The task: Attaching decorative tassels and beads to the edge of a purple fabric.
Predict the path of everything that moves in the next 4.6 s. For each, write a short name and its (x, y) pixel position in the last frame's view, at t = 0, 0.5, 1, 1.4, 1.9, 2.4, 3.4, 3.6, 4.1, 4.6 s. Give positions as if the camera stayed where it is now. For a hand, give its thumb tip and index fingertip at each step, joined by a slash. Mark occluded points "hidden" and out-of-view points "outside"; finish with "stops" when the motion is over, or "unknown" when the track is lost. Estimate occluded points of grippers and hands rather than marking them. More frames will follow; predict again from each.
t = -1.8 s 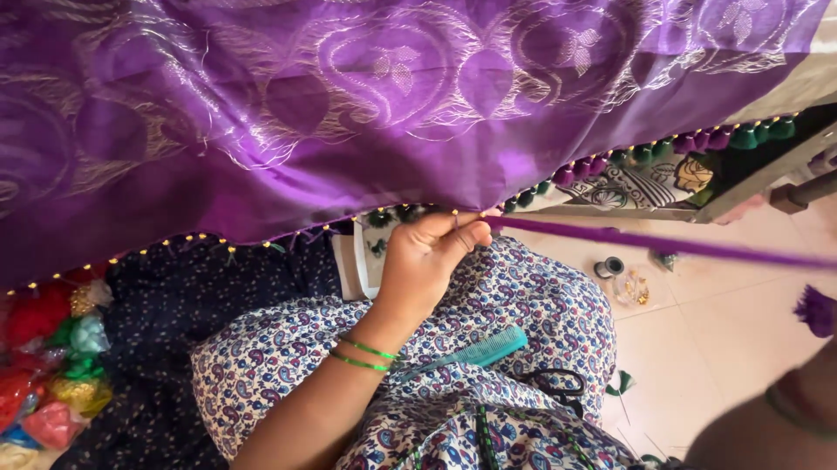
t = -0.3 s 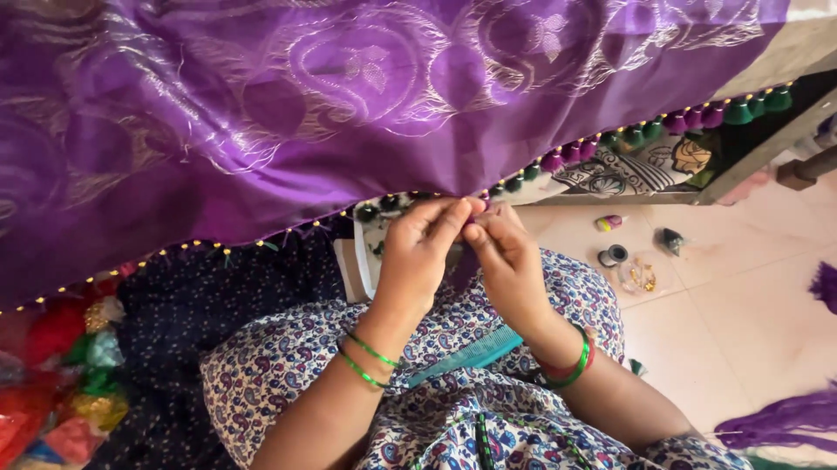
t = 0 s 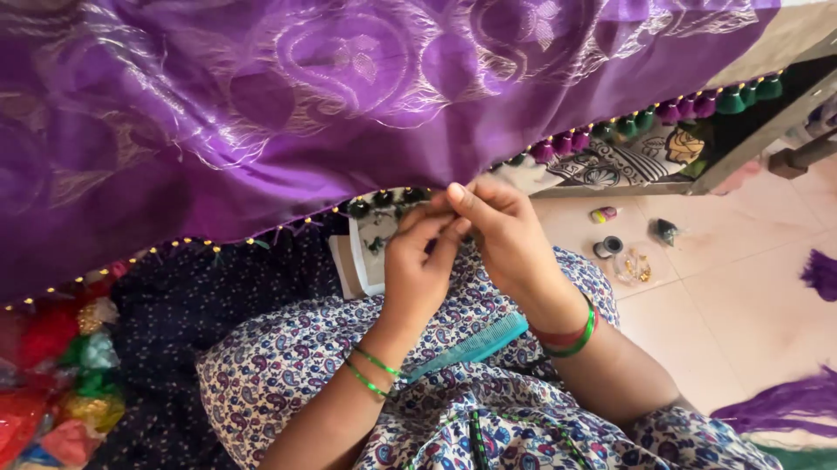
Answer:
purple thread bundle: (438, 242) (455, 262) (439, 242) (476, 256) (475, 248) (474, 241) (469, 237) (474, 220) (482, 230) (481, 231)
thin gold thread: hidden hidden hidden hidden hidden hidden (716, 194) (536, 201) (477, 262) (479, 268)
left hand: (463, 222)/(460, 214) (455, 206)/(470, 203) (466, 229)/(450, 216) (475, 203)/(489, 201) (488, 203)/(492, 192) (483, 206)/(487, 198) (453, 199)/(463, 194) (462, 201)/(474, 199) (474, 211)/(488, 205) (476, 209)/(491, 205)
right hand: (461, 195)/(449, 201) (470, 228)/(458, 228) (476, 195)/(468, 213) (505, 214)/(495, 221) unknown

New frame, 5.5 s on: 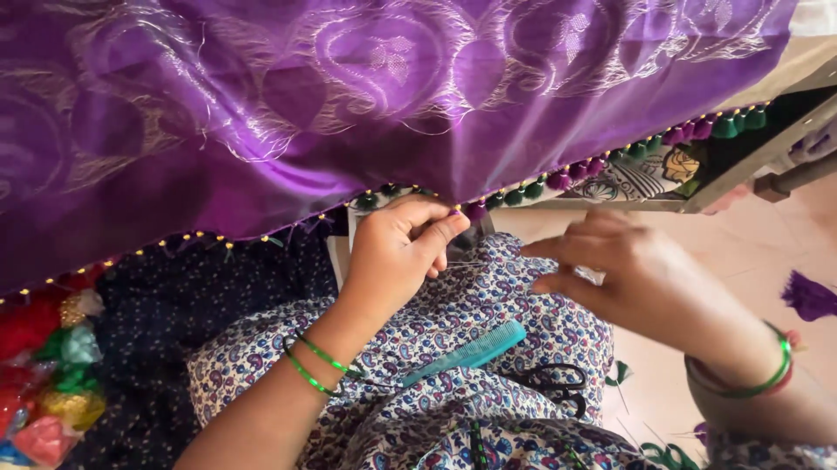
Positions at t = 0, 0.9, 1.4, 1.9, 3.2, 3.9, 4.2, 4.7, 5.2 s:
purple thread bundle: hidden (433, 257) (432, 264) (403, 249) (438, 221) (433, 234) (464, 233) (466, 240) (462, 241)
thin gold thread: (490, 242) (432, 196) (451, 212) hidden hidden (459, 209) (471, 207) (464, 209) (462, 209)
left hand: (462, 223)/(461, 224) (435, 215)/(434, 200) (442, 220)/(451, 214) (438, 223)/(432, 215) (437, 228)/(438, 218) (455, 219)/(448, 212) (468, 220)/(466, 209) (462, 218)/(454, 215) (448, 216)/(441, 214)
right hand: (541, 292)/(526, 255) (430, 186)/(425, 183) (454, 227)/(452, 202) (479, 227)/(442, 221) (477, 300)/(460, 289) (435, 192)/(455, 173) (482, 210)/(483, 206) (481, 214)/(476, 210) (482, 215)/(478, 212)

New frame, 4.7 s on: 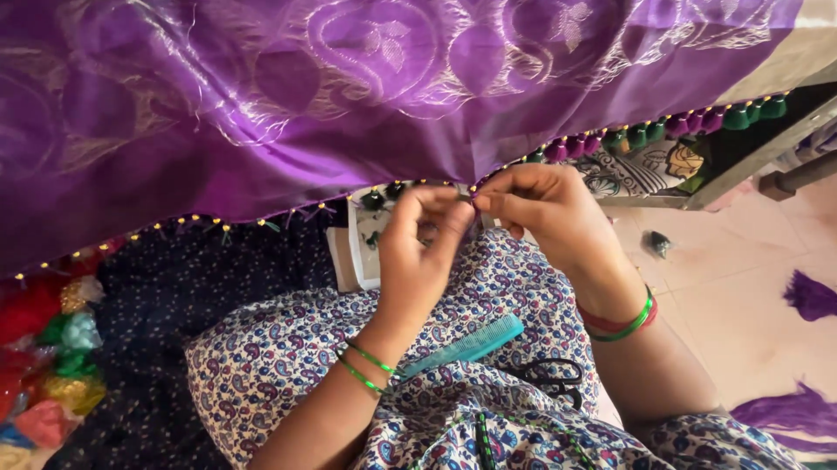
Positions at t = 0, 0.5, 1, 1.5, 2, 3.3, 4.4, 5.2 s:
purple thread bundle: (469, 230) (465, 231) (449, 235) (448, 229) hidden (465, 234) (474, 226) (456, 231)
thin gold thread: (467, 198) (465, 199) (469, 210) (471, 213) hidden (495, 215) (492, 193) hidden
left hand: (464, 208)/(457, 204) (451, 205)/(443, 203) (475, 225)/(469, 219) (478, 226)/(478, 214) (464, 221)/(463, 219) (466, 223)/(476, 195) (479, 193)/(476, 190) (472, 210)/(461, 208)
right hand: (484, 203)/(480, 200) (485, 205)/(481, 202) (479, 205)/(475, 194) (508, 234)/(492, 225) (489, 217)/(459, 194) (486, 222)/(486, 210) (502, 212)/(495, 205) (494, 207)/(474, 189)

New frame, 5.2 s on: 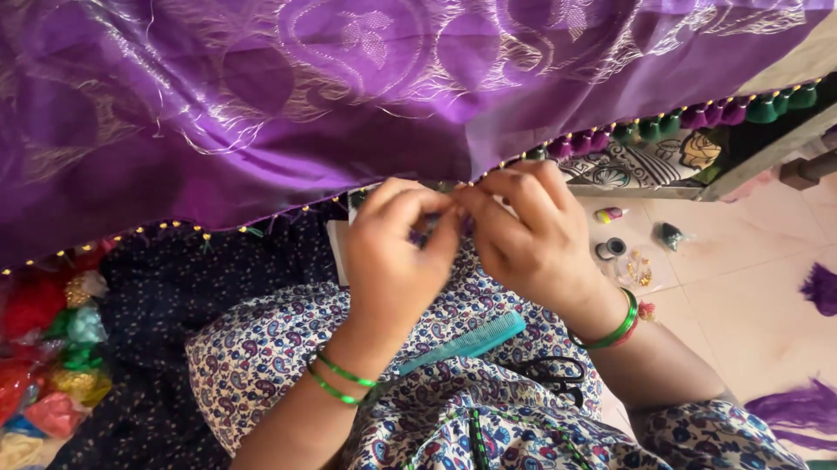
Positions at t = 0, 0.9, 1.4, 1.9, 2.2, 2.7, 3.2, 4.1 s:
purple thread bundle: (445, 230) (466, 241) (458, 207) (441, 209) (434, 225) (458, 203) (451, 207) (442, 211)
black-handled scissors: (545, 375) (545, 375) (545, 375) (543, 383) (576, 393) (582, 297) (573, 281) (612, 240)
thin gold thread: hidden (477, 211) (461, 205) (457, 188) (456, 182) (453, 187) (445, 191) hidden
left hand: (461, 209)/(449, 206) (453, 194)/(448, 201) (459, 226)/(460, 216) (461, 211)/(454, 211) (462, 202)/(453, 204) (442, 206)/(434, 209) (436, 207)/(429, 212) (449, 176)/(460, 174)
right hand: (484, 206)/(460, 188) (512, 198)/(528, 198) (478, 255)/(472, 250) (565, 420)/(541, 394) (611, 413)/(595, 397) (615, 343)/(606, 332) (591, 327)/(598, 315) (624, 287)/(651, 242)

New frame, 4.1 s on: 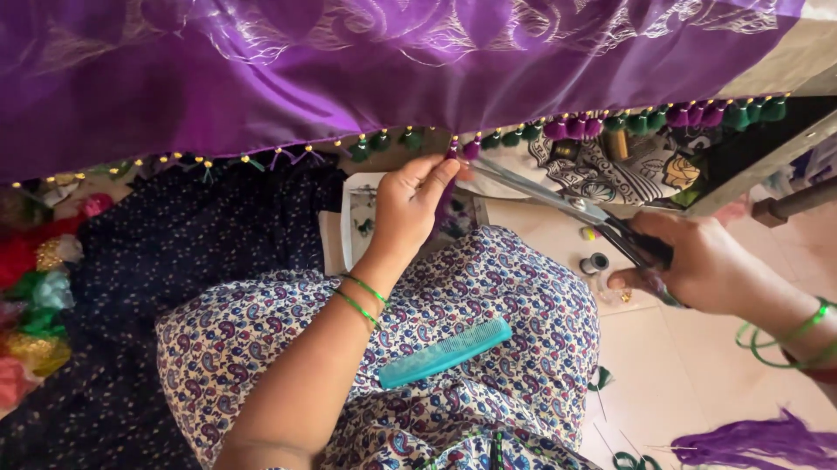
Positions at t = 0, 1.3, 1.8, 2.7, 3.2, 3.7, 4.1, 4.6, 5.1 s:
purple thread bundle: (445, 198) (371, 298) (375, 340) (654, 229) (631, 258) (640, 273) (611, 252) (612, 288) (580, 286)
black-handled scissors: (605, 225) (508, 343) (532, 320) stops
small purple tassel: (454, 151) (459, 159) (459, 159) (481, 161) (490, 160) (492, 158) (470, 170) (473, 164) (466, 154)
left hand: (455, 165)/(465, 166) (390, 342)/(399, 358) (354, 382)/(369, 392) (451, 134)/(471, 147) (478, 152)/(473, 151) (484, 143)/(501, 150) (486, 188)/(491, 190) (448, 140)/(460, 146) (432, 141)/(463, 144)
right hand: (610, 286)/(637, 246) (561, 386)/(560, 359) (397, 321)/(383, 315) (700, 230)/(717, 222) (676, 256)/(724, 231) (673, 258)/(706, 232) (679, 259)/(678, 256) (576, 281)/(572, 274) (521, 325)/(509, 310)

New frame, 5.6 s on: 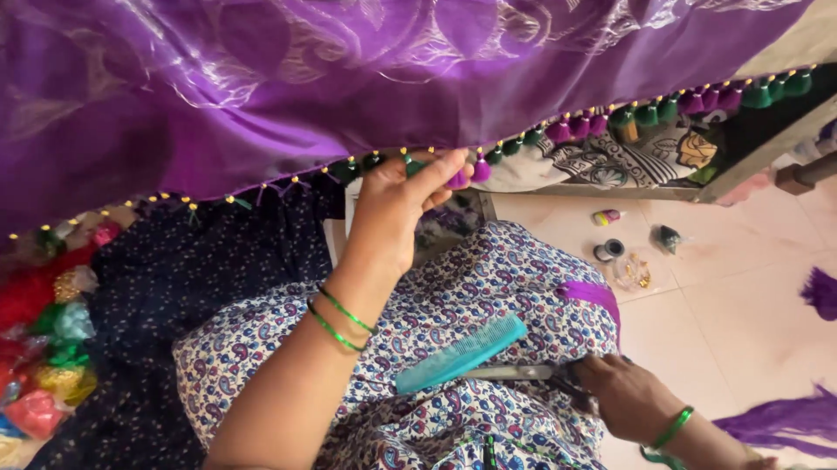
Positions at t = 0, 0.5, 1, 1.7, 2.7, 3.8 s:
black-handled scissors: (552, 373) (607, 332) (643, 268) (611, 312) (677, 225) (669, 210)
small purple tassel: (458, 178) (475, 178) (472, 170) hidden (508, 98) (491, 115)
left hand: (448, 156)/(455, 156) (473, 169)/(478, 167) (477, 178)/(480, 176) (444, 162)/(474, 146) (524, 107)/(523, 103) (521, 113)/(524, 112)
right hand: (590, 401)/(574, 375) (646, 371)/(626, 354) (652, 309)/(653, 279) (622, 340)/(623, 306) (590, 298)/(619, 262) (565, 297)/(608, 272)

